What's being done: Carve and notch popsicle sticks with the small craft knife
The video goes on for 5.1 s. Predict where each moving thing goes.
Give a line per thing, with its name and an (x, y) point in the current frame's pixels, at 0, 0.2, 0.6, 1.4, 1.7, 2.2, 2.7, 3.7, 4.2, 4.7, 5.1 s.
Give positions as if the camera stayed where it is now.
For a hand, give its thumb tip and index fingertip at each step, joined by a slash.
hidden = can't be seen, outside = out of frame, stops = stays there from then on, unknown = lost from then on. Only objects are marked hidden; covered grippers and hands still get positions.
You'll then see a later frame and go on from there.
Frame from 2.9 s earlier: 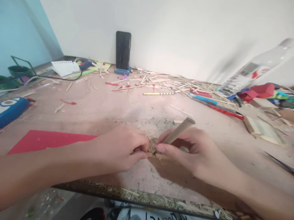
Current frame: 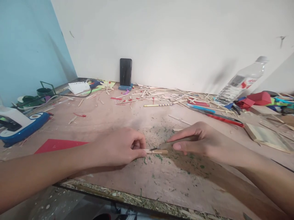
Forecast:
craft knife: (168, 145) (168, 145) (168, 143) (164, 143) (165, 105) (160, 94) (169, 90) (163, 95) (162, 95) (166, 94) (163, 95)
wooden popsicle stick: (155, 152) (154, 152) (151, 145) (153, 146) (151, 126) (151, 100) (152, 101) (149, 103) stops
left hand: (146, 153)/(142, 156) (146, 153)/(142, 155) (145, 150)/(140, 152) (146, 145)/(142, 148) (150, 121)/(145, 123) (153, 103)/(151, 102) (152, 102)/(150, 101) (149, 102)/(146, 99) stops
right hand: (170, 146)/(166, 147) (170, 144)/(166, 148) (169, 143)/(165, 143) (162, 145)/(169, 154) (165, 104)/(166, 109) (159, 91)/(160, 92) (164, 87)/(164, 87) (152, 94)/(152, 94) stops

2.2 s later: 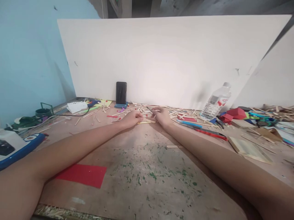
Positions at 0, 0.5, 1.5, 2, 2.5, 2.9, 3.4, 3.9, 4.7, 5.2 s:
craft knife: (152, 111) (159, 108) (155, 113) (153, 113) (157, 111) (154, 112) (153, 113) (154, 112) stops
right hand: (150, 110)/(152, 109) (155, 105)/(155, 105) (144, 112)/(144, 111) stops

